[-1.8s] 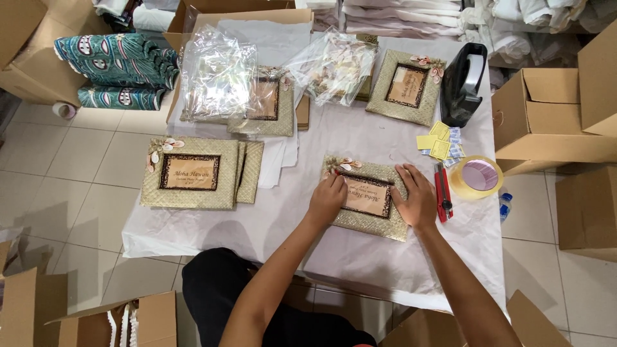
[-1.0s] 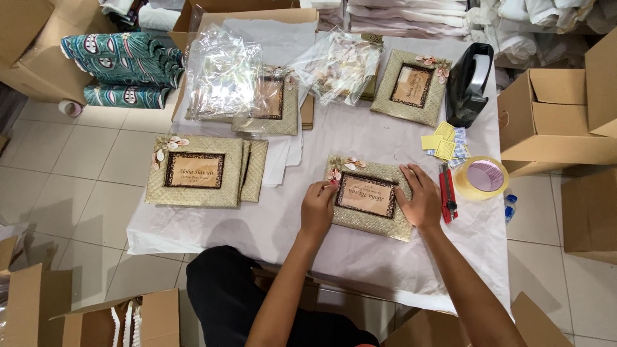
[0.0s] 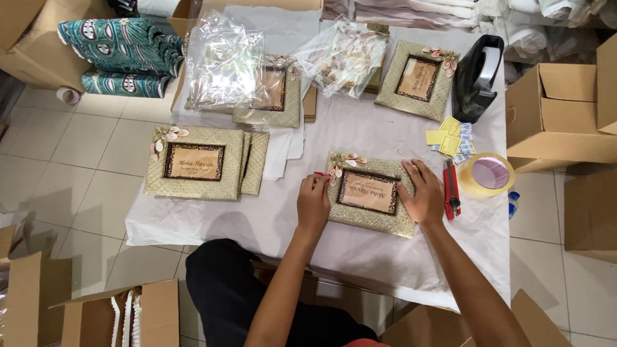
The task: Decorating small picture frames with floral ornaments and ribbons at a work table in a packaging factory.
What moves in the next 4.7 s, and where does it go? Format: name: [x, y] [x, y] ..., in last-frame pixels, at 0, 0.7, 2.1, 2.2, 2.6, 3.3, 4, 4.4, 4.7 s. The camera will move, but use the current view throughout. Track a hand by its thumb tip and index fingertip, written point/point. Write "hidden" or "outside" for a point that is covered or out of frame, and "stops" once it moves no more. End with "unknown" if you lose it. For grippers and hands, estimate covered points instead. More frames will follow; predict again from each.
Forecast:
small red multicolored cloth: [321, 176] [321, 190] [333, 156] [347, 151] [344, 154] [344, 155] [339, 154] [356, 157] [359, 155]
left hand: [325, 184]/[329, 180] [326, 199]/[331, 197] [327, 164]/[332, 159] [340, 157]/[346, 154] [334, 152]/[342, 154] [344, 163]/[343, 159] [333, 159]/[334, 151] [347, 162]/[353, 155] [353, 161]/[361, 156]

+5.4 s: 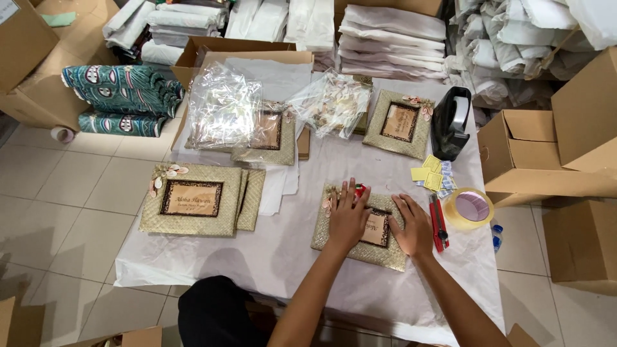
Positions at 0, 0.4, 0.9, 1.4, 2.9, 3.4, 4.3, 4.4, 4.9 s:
woven Aloha Hawaii picture frame with shell flowers: [363, 226] [363, 226] [361, 232] [361, 231] [358, 225] [349, 225] [347, 225] stops
small red multicolored cloth: [360, 192] [352, 204] [349, 204] [373, 221] [377, 223] [336, 231] [339, 227] [344, 224] [400, 226]
left hand: [372, 208]/[369, 187] [345, 248]/[322, 223] [349, 258]/[321, 227] [350, 258]/[321, 226] [348, 255]/[317, 225] [330, 253]/[308, 225] [332, 254]/[306, 225] [334, 256]/[306, 225] [334, 259]/[304, 228]
right hand: [390, 217]/[393, 196] [391, 215]/[394, 195] [333, 221]/[336, 199] [351, 233]/[355, 217] [358, 238]/[366, 226] [329, 256]/[326, 237] [332, 251]/[333, 232] [337, 247]/[337, 230] [385, 240]/[398, 229]

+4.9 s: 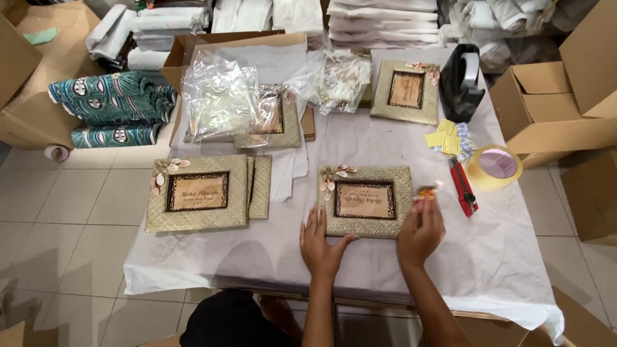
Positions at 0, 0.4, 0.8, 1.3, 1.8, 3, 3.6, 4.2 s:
small red multicolored cloth: [426, 193] [411, 206] [417, 209] [414, 212] [400, 201] [381, 206] [351, 215] [346, 223]
left hand: [359, 237]/[323, 208] [356, 238]/[317, 208] [347, 233]/[309, 210] [320, 214]/[317, 208] stops
right hand: [411, 210]/[424, 197] [395, 211]/[417, 195] [389, 208]/[416, 202] [390, 209]/[411, 206] [398, 216]/[399, 196] [362, 233]/[370, 211] [343, 244]/[341, 220] [337, 253]/[329, 234]

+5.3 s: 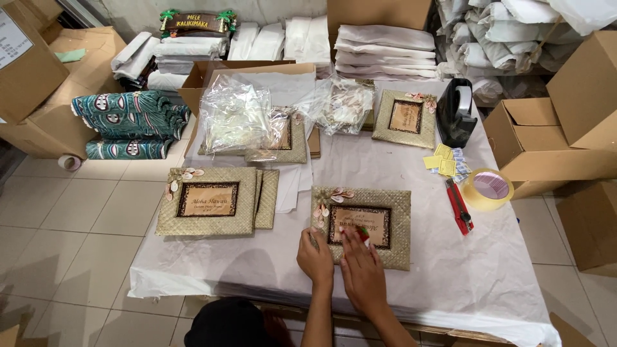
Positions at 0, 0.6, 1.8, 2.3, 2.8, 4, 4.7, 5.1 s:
small red multicolored cloth: [357, 234] [338, 240] [348, 239] [359, 237] [340, 235] [338, 236] [375, 240] [348, 243]
right hand: [342, 260]/[343, 234] [334, 263]/[330, 239] [340, 261]/[338, 238] [350, 262]/[349, 237] [334, 256]/[331, 231] [332, 257]/[329, 231] [367, 262]/[368, 236] [346, 259]/[338, 238]

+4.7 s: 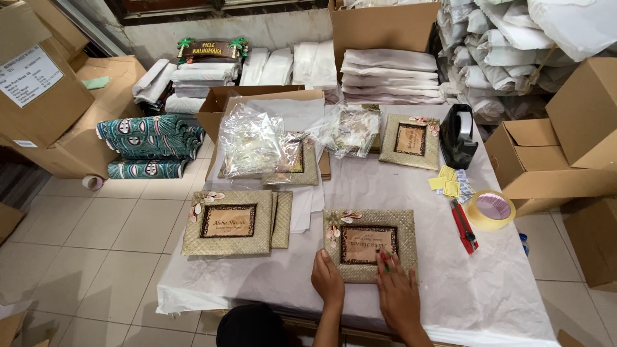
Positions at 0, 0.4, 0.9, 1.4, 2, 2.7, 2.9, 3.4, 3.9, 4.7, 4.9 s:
small red multicolored cloth: [385, 259] [359, 262] [373, 258] [389, 259] [362, 261] [394, 267] [399, 266] [357, 269] [344, 272] [388, 273] [389, 272]
right hand: [377, 280]/[378, 255] [358, 277]/[349, 257] [364, 277]/[366, 253] [383, 267]/[380, 254] [358, 278]/[357, 256] [394, 285]/[389, 264] [405, 281]/[396, 267] [358, 275]/[358, 267] [348, 277]/[340, 264] [396, 277]/[389, 268] [397, 277]/[389, 267]

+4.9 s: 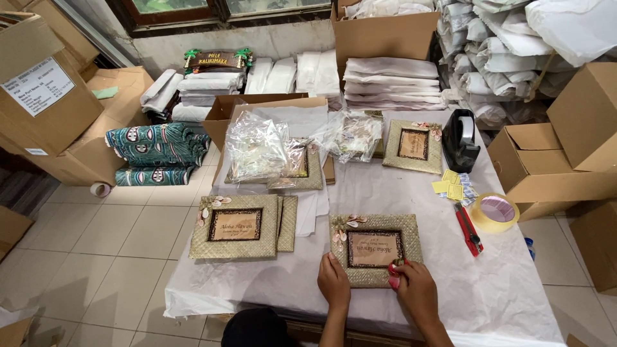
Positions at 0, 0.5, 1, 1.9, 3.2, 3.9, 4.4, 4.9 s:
small red multicolored cloth: [395, 274] [354, 264] [394, 264] [355, 273] [396, 238] [401, 264] [408, 279] [393, 223]
right hand: [403, 279]/[396, 268] [353, 282]/[345, 264] [394, 283]/[388, 260] [362, 285]/[352, 265] [397, 247]/[404, 225] [406, 280]/[411, 254] [421, 291]/[410, 271] [394, 229]/[399, 213]

